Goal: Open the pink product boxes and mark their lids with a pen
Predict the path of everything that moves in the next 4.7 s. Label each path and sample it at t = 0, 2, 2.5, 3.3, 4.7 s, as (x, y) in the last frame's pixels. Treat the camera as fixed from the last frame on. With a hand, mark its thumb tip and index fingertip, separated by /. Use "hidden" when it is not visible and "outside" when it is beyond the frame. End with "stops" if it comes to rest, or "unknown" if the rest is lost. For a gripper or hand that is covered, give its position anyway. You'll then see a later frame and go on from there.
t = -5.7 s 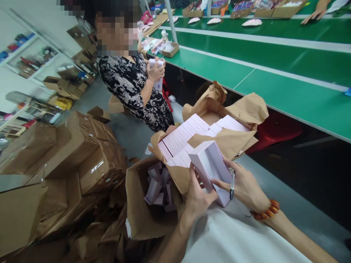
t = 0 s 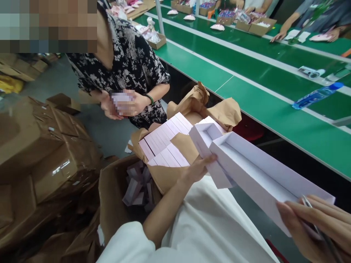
pen with black cap: (318, 228) (224, 198) (222, 196) (224, 192) (229, 166)
brown wrapping paper: (185, 146) (185, 146) (185, 146) (207, 142) (217, 125)
left hand: (217, 158)/(217, 150) (143, 200)/(146, 201) (162, 183)/(159, 180) (192, 146)/(187, 137) (182, 185)/(185, 187)
right hand: (272, 204)/(282, 212) (207, 183)/(204, 184) (206, 181)/(203, 183) (212, 176)/(208, 178) (217, 159)/(216, 156)

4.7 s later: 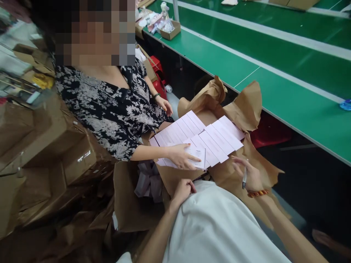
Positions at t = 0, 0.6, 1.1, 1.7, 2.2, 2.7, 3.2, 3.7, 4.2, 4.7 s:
pen with black cap: (245, 174) (206, 172) (289, 228) (290, 231) (287, 229) (285, 226) (281, 189) (300, 234) (268, 226) (231, 199)
pink box half with printed pictures: (192, 157) (189, 155) (217, 188) (237, 199) (235, 200) (236, 198) (245, 181) (241, 185) (218, 180) (196, 161)
plain pink box half: hidden (185, 163) (197, 190) (209, 195) (208, 195) (209, 195) (217, 183) (171, 161) (158, 161) (185, 170)
left hand: (191, 188)/(194, 190) (184, 164)/(169, 156) (206, 189)/(186, 157) (226, 210)/(202, 163) (224, 209)/(201, 162) (226, 208)/(202, 161) (236, 215)/(205, 167) (168, 172)/(177, 163) (154, 172)/(164, 155) (177, 170)/(187, 159)
right hand: (231, 164)/(230, 160) (197, 172)/(198, 152) (257, 194)/(223, 189) (224, 196)/(244, 216) (220, 197)/(240, 212) (220, 197)/(239, 208) (235, 177)/(260, 168) (256, 199)/(287, 158) (227, 208)/(253, 165) (205, 192)/(225, 163)

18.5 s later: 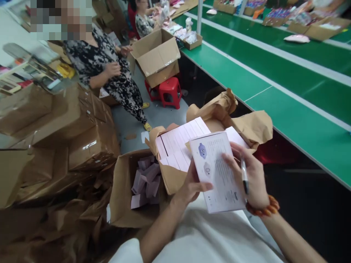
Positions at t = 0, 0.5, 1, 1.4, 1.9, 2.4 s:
pen with black cap: (244, 175) (262, 218) (299, 246) (291, 240) stops
closed pink product box: (217, 172) (219, 195) (225, 197) (233, 202) stops
left hand: (213, 188)/(206, 152) (213, 211)/(209, 168) (226, 219)/(212, 170) (235, 232)/(220, 175) stops
right hand: (224, 152)/(219, 146) (235, 181)/(225, 178) (282, 216)/(238, 196) (241, 196)/(264, 230) (239, 196)/(260, 228) (238, 195)/(261, 227)

